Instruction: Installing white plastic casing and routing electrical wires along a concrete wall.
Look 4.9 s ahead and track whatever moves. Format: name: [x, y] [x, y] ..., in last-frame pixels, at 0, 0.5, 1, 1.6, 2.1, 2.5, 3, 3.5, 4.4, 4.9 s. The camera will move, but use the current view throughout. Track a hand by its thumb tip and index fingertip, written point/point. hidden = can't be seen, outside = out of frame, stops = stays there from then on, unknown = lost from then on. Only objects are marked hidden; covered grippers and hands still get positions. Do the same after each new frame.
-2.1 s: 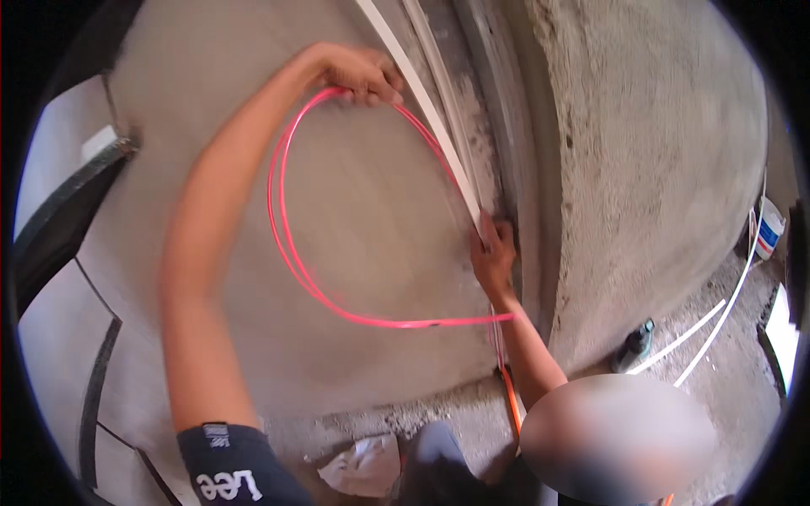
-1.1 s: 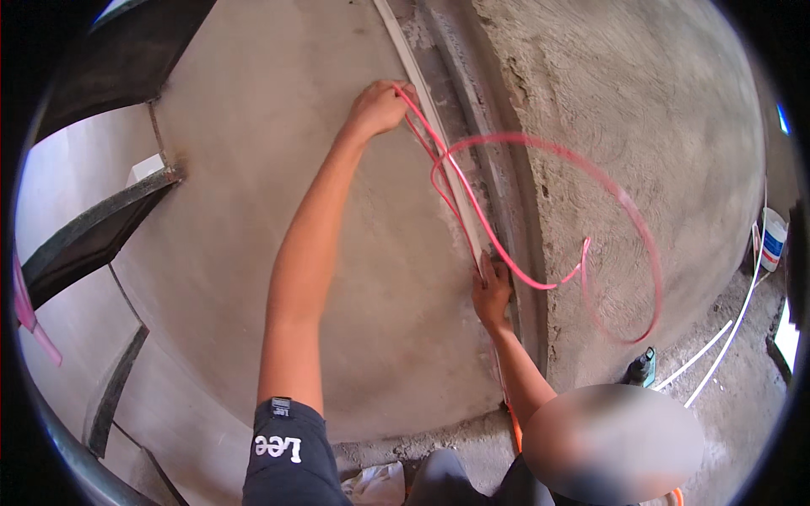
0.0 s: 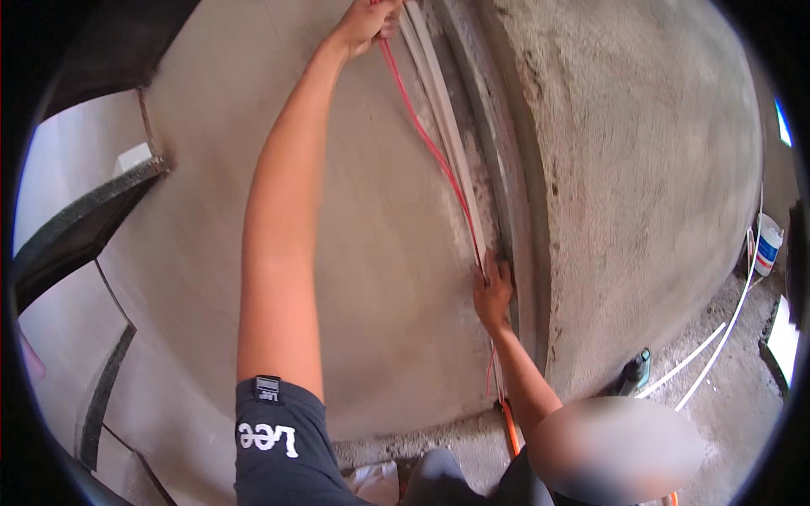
pair of red electrical wires: [392, 66] [358, 51] [435, 86] [431, 103] [427, 90] [501, 317] outside [385, 10] outside outside
long white plastic casing cover: [478, 234] [454, 233] [476, 231] [481, 230] [477, 211] [466, 158] [472, 196] [417, 49] stops
left hand: outside/[399, 7] outside outside outside outside outside outside outside/[371, 10] outside outside
right hand: [476, 267]/[488, 249] [460, 271]/[470, 251] [491, 276]/[499, 260] [484, 265]/[487, 246] [479, 238]/[480, 226] [470, 177]/[467, 159] [445, 107]/[444, 88] [421, 72]/[420, 56] stops

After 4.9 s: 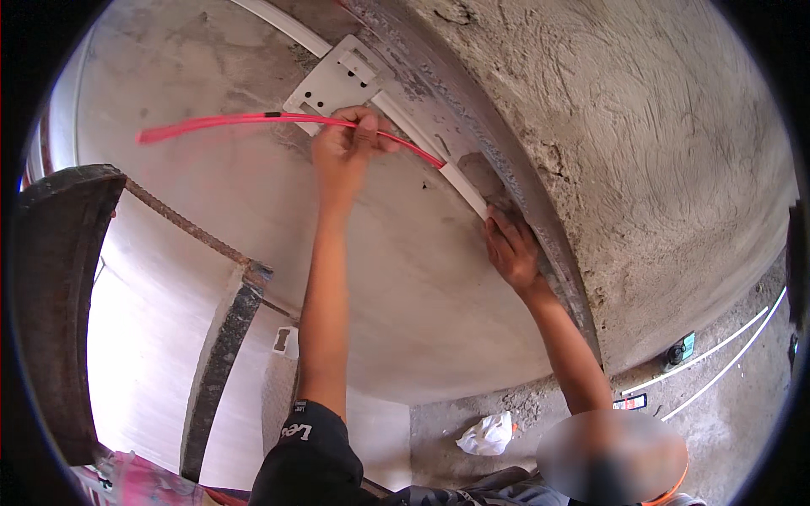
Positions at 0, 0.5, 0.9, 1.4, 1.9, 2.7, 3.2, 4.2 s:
pair of red electrical wires: [408, 144] [414, 136] [406, 127] [357, 90] [361, 86] stops
long white plastic casing cover: [480, 206] [468, 194] [455, 177] [409, 129] [392, 109] [403, 112] [408, 115] [418, 125]
left hand: [375, 115]/[378, 116] [380, 110]/[378, 108] [382, 99]/[376, 101] [375, 95]/[365, 93] [376, 98]/[361, 94] [393, 115]/[383, 106] [393, 115]/[383, 108] [411, 116]/[400, 132]
right hand: [488, 230]/[485, 221] [481, 221]/[474, 204] [470, 212]/[454, 187] [425, 169]/[409, 137] [408, 156]/[390, 122] [418, 149]/[405, 125] [427, 150]/[410, 127] [434, 159]/[418, 131]

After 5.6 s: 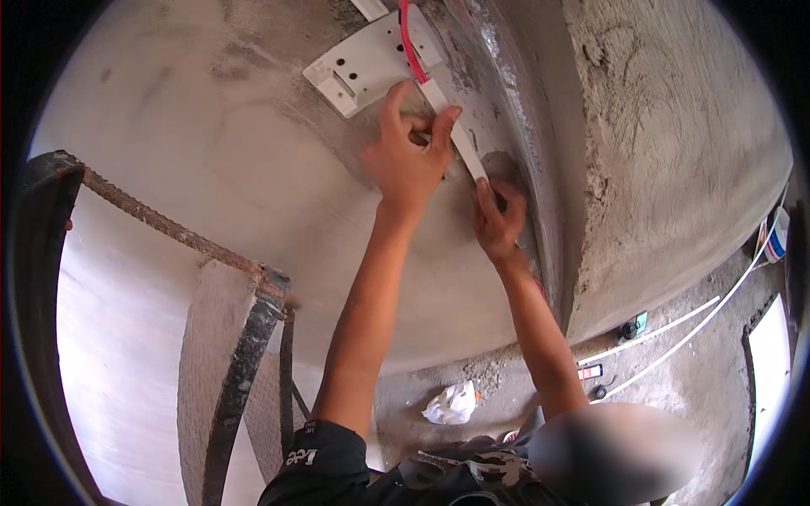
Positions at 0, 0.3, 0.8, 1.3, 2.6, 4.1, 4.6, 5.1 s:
pair of red electrical wires: [416, 68] [416, 68] [416, 68] [416, 68] [544, 240] [523, 344] [540, 325] [539, 321]
long white plastic casing cover: [475, 164] [474, 170] [497, 207] [525, 298] [559, 234] [567, 282] stops
left hand: [456, 108]/[420, 92] [444, 107]/[412, 81] [440, 91]/[413, 79] [502, 217]/[503, 216] [525, 257]/[523, 246] [550, 325]/[558, 309] [553, 322]/[549, 316] [545, 316]/[544, 311]
right hand: [476, 192]/[477, 177] [478, 199]/[473, 185] [503, 237]/[500, 222] [525, 264]/[523, 253] [542, 269]/[552, 260] [548, 307]/[553, 302] [531, 346]/[537, 341] [544, 319]/[545, 318]

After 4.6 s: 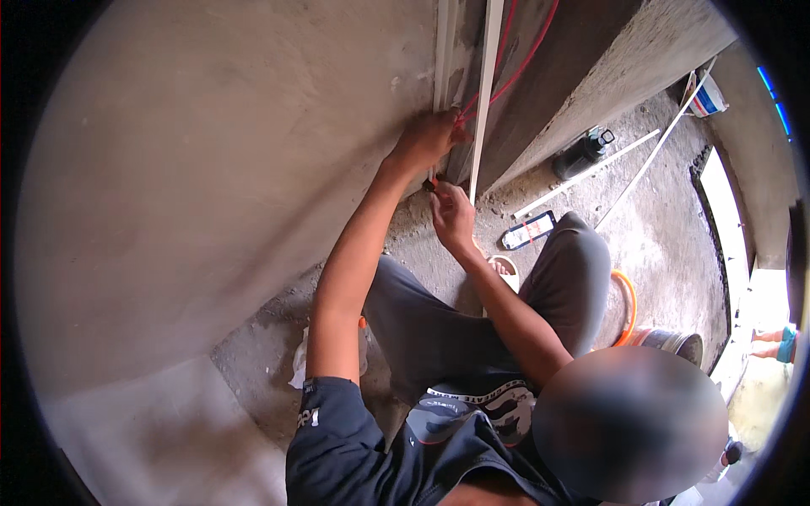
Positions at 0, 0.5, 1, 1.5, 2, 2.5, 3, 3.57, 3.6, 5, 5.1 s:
pair of red electrical wires: [471, 108] [461, 104] [454, 73] [445, 36] outside outside hidden hidden hidden hidden hidden
left hand: [467, 136]/[454, 128] [453, 121]/[447, 113] [455, 86]/[449, 85] [455, 47]/[448, 52] [460, 6]/[447, 1] unknown
right hand: [431, 199]/[439, 187] [438, 145]/[440, 143] [438, 125]/[436, 125] [435, 91]/[438, 78] [452, 52]/[455, 37] [444, 47]/[442, 40] [438, 49]/[444, 30] unknown

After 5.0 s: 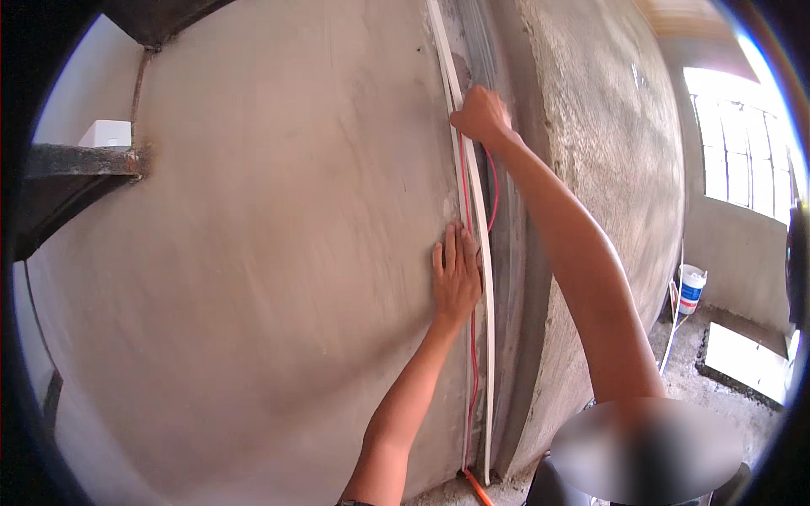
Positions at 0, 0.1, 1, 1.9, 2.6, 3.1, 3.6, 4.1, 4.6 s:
pair of red electrical wires: [464, 190] [463, 187] [474, 168] [479, 171] [483, 171] [501, 218] [472, 325] stops
long white plastic casing cover: [481, 221] [481, 221] [481, 221] [481, 221] [481, 221] [481, 221] [492, 317] [487, 322] [488, 306]
left hand: [478, 258]/[462, 231] [478, 257]/[462, 231] [490, 291]/[481, 264] [500, 297]/[490, 268] [502, 295]/[495, 268] [491, 295]/[487, 268] [474, 255]/[465, 226] [476, 258]/[466, 228] [472, 251]/[463, 219]
right hand: [457, 113]/[469, 108] [458, 103]/[469, 92] outside outside outside [574, 165]/[561, 157] [480, 357]/[491, 342] [479, 377]/[488, 371] [474, 372]/[482, 368]

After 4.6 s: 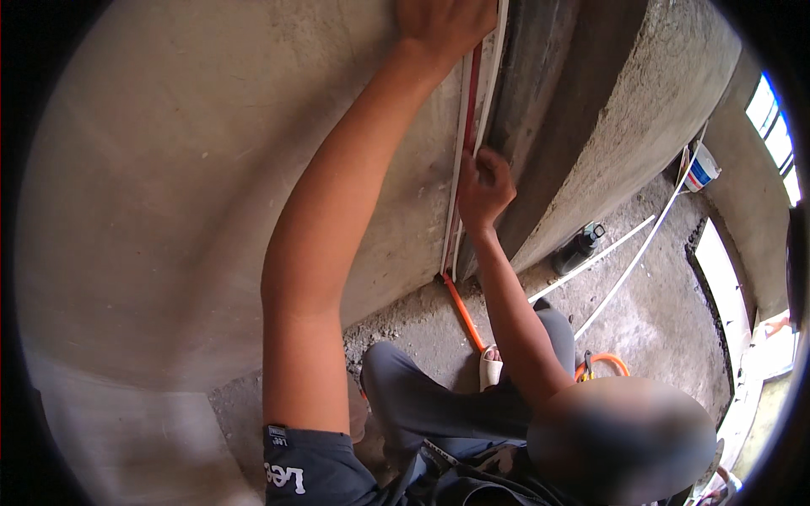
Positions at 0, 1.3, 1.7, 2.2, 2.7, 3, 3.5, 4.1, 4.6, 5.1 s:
long white plastic casing cover: [494, 70] [462, 50] [453, 36] [441, 9] [442, 2] [446, 4] [461, 15] outside hidden hidden
right hand: [467, 155]/[479, 151] [448, 169]/[453, 165] [443, 163]/[448, 159] [436, 168]/[445, 153] [442, 179]/[447, 150] [444, 150]/[450, 116] [457, 93]/[465, 52] [442, 3]/outside unknown

